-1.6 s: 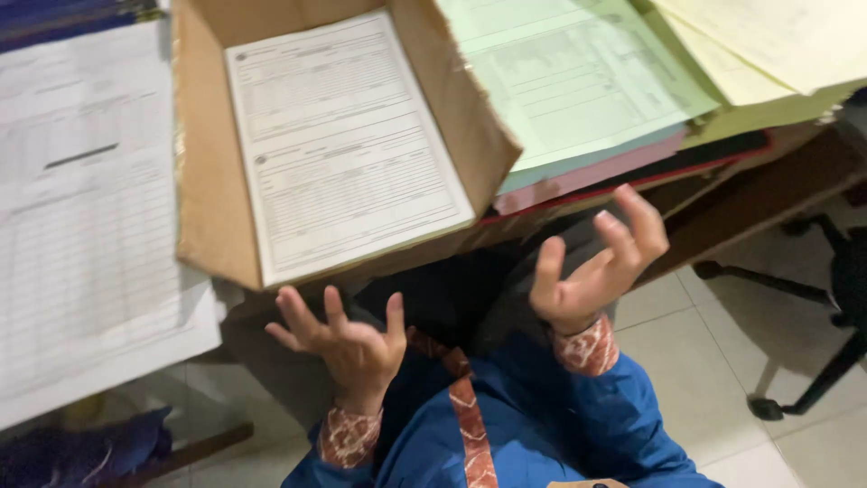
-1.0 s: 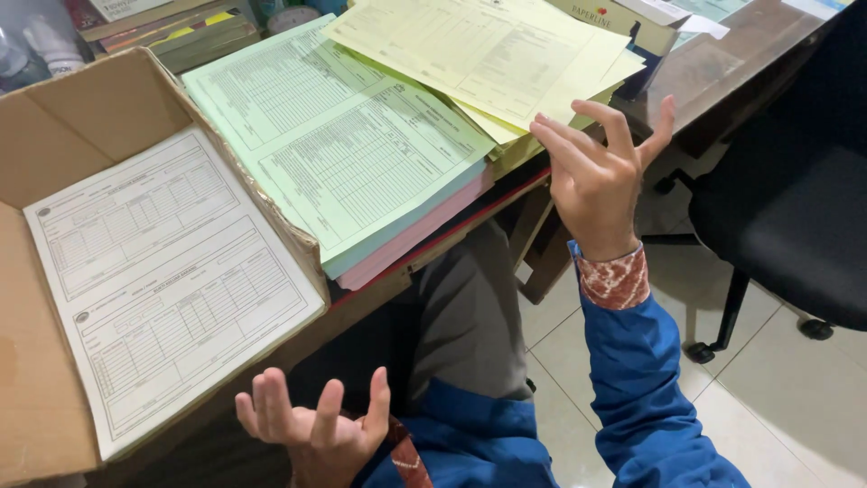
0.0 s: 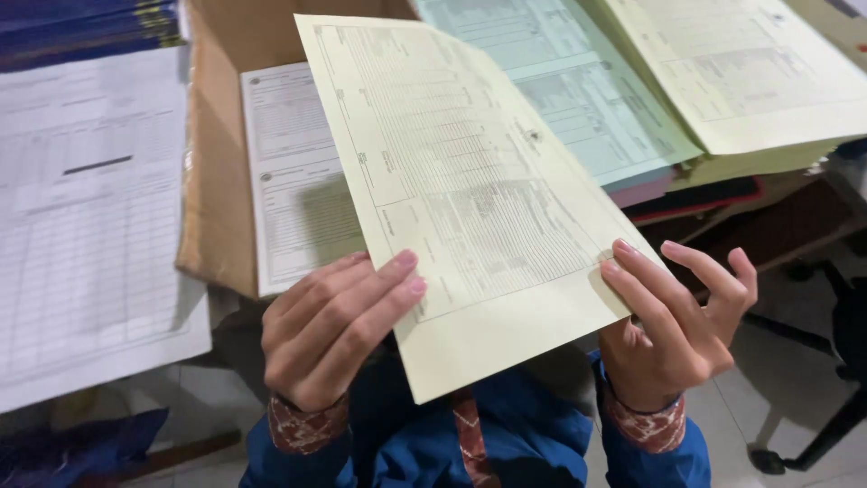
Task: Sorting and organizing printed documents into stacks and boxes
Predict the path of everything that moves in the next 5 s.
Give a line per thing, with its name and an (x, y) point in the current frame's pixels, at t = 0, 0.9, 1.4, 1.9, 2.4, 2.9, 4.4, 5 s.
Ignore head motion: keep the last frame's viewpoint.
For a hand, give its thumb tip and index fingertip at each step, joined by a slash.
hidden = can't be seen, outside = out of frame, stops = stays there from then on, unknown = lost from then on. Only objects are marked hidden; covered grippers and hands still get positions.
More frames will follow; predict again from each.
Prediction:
yellow printed form: (467, 203) (364, 156) (372, 150) (372, 150) (372, 150) (372, 150) (372, 150) hidden
green printed form: (569, 81) (569, 81) (569, 81) (569, 81) (569, 81) (569, 81) (382, 188) (364, 144)
left hand: (413, 286)/(417, 283) (376, 289)/(369, 272) (409, 294)/(344, 274) (351, 281)/(277, 268) (329, 272)/(279, 260) (354, 293)/(300, 285) (405, 332)/(391, 298) (422, 293)/(368, 253)
right hand: (608, 268)/(602, 270) (448, 261)/(441, 245) (435, 290)/(462, 239) (481, 244)/(523, 204) (478, 226)/(510, 201) (588, 195)/(606, 124) (457, 286)/(431, 273) (430, 284)/(418, 261)

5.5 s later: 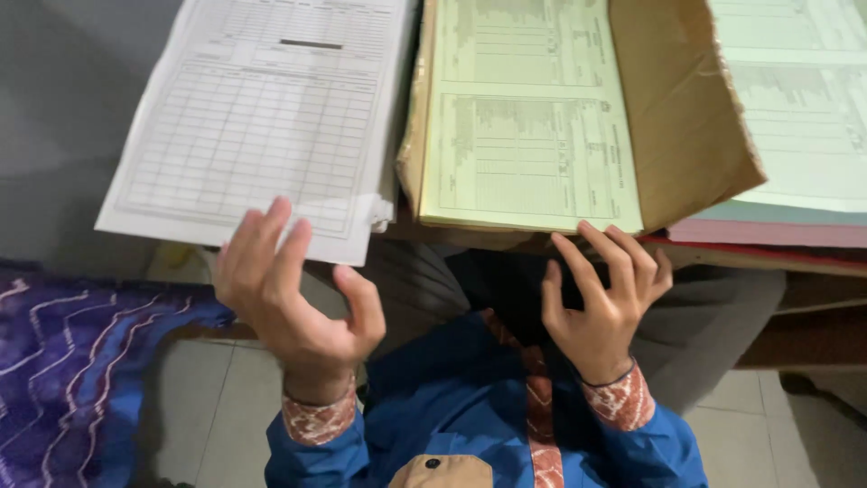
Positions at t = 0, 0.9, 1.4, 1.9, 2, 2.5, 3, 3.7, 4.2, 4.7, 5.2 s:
white grid form with black bar: (278, 108) (477, 138) (541, 131) (527, 126) (529, 119) stops
left hand: (335, 266)/(303, 230) (489, 291)/(505, 271) (575, 268)/(584, 256) (552, 259)/(558, 224) (525, 257)/(529, 225) (424, 234)/(395, 222) (485, 257)/(468, 252) (395, 242)/(388, 230) (576, 238)/(586, 209) (577, 229)/(589, 212) (676, 253)/(676, 231)
right hand: (558, 256)/(554, 239) (559, 267)/(567, 259) (600, 281)/(648, 272) (617, 243)/(630, 239) (612, 237)/(626, 240) (620, 228)/(643, 234) (820, 233)/(863, 199) (809, 230)/(805, 208) (817, 224)/(828, 204) unknown

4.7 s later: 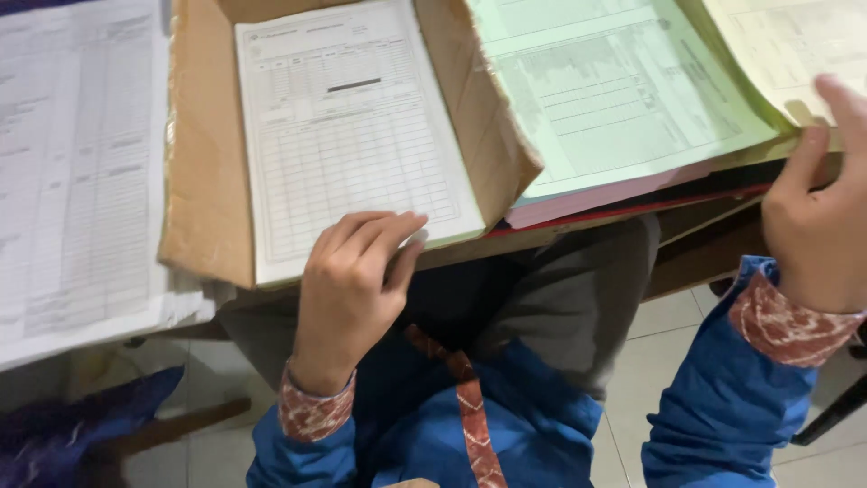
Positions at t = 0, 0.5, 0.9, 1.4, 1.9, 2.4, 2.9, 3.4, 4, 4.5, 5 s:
yellow printed form: (799, 47) outside outside (724, 136) (425, 179) (363, 199) (349, 157) (348, 143) (331, 141) stops
green printed form: (610, 81) (610, 81) (610, 81) (610, 81) (610, 81) (610, 81) (610, 81) (610, 81) (622, 108) (660, 102) (677, 232)
left hand: (419, 242)/(423, 223) (500, 247)/(492, 226) (711, 241)/(762, 213) (655, 250)/(672, 242) (319, 301)/(342, 269) (339, 354)/(320, 327) (341, 314)/(343, 290) (353, 306)/(334, 271) (424, 308)/(420, 279) (493, 300)/(496, 256) (589, 295)/(560, 323)

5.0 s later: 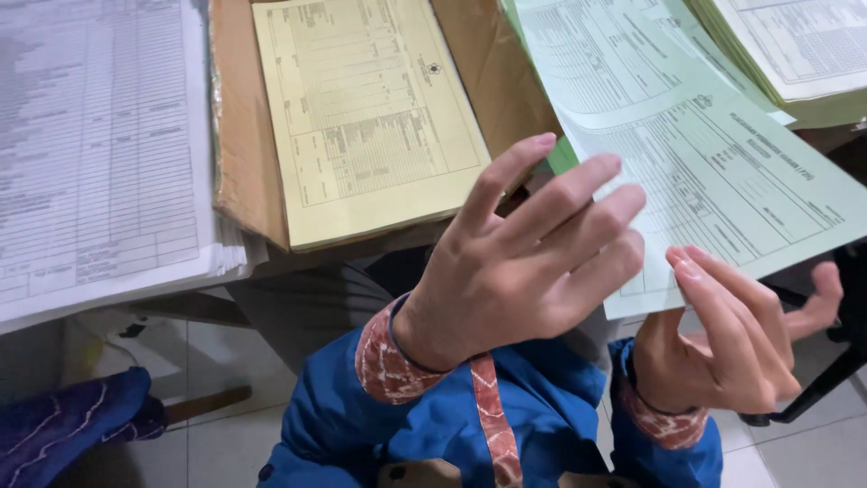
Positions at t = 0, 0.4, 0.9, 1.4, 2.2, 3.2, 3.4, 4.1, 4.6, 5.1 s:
green printed form: (704, 176) (497, 173) (372, 173) (345, 121) (351, 106) (307, 138) (307, 138) (307, 138) (307, 138) hidden
white checklist form: (95, 149) (95, 149) (95, 149) (95, 149) (95, 149) (83, 171) (116, 175) (363, 182) (369, 141) (362, 100)
left hand: (645, 215)/(616, 243) (449, 327)/(442, 328) (370, 315)/(351, 288) (345, 251)/(349, 231) (344, 236)/(352, 211) (12, 334)/(8, 323) (41, 333)/(11, 342) (443, 312)/(447, 287) (410, 243)/(421, 228) (409, 218)/(409, 186)
right hand: (703, 293)/(667, 273) (621, 293)/(596, 287) (507, 238)/(462, 245) (457, 216)/(460, 214) (466, 194)/(471, 193) (487, 206)/(491, 211) (479, 213)/(483, 217) (518, 245)/(500, 253) (481, 245)/(483, 238) (465, 194)/(466, 188)

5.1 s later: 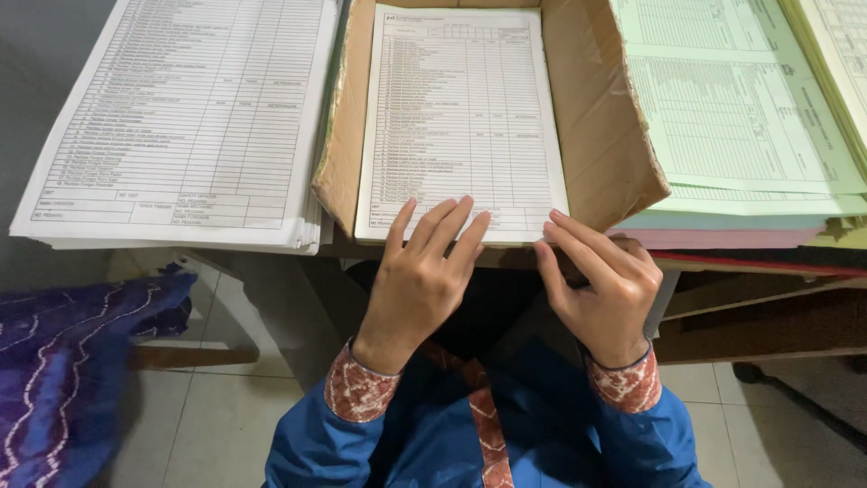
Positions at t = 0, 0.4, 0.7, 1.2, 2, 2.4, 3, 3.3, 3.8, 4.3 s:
yellow form with dense tables: (840, 54) (840, 54) (840, 54) outside outside outside (622, 155) (533, 163) (495, 159) (482, 146)
left hand: (480, 244)/(489, 215) (465, 241)/(449, 204) (488, 260)/(479, 228) (672, 325)/(689, 302) (863, 282)/outside (801, 292)/(802, 287) (453, 255)/(465, 258) (374, 244)/(403, 244) (428, 278)/(446, 272) (435, 269)/(435, 254)
right hand: (541, 236)/(544, 231) (545, 239)/(544, 242) (756, 267)/(747, 252) outside (823, 370)/(843, 384) (829, 356)/(854, 344) (685, 287)/(674, 285) (630, 280)/(601, 274) (589, 265)/(590, 253) (621, 272)/(620, 274)

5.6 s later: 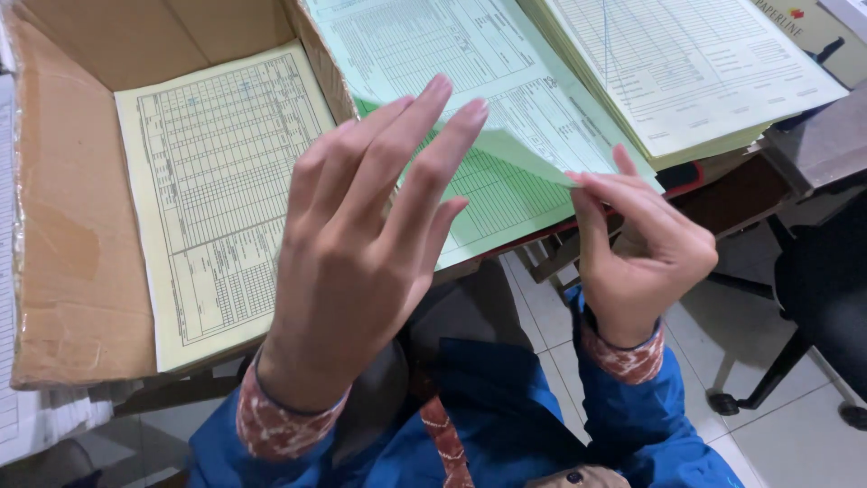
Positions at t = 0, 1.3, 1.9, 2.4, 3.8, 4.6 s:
green printed form: (474, 95) (188, 224) (179, 206) (161, 222) stops
white checklist form: outside outside outside outside (63, 442) (236, 254)
left hand: (461, 196)/(470, 118) (203, 375)/(195, 357) (174, 360)/(130, 383) outside outside (272, 381)/(272, 374)
right hand: (571, 187)/(579, 182) (325, 333)/(294, 311) (309, 299)/(297, 295) (317, 315)/(305, 317) (333, 393)/(309, 382) (378, 355)/(368, 329)

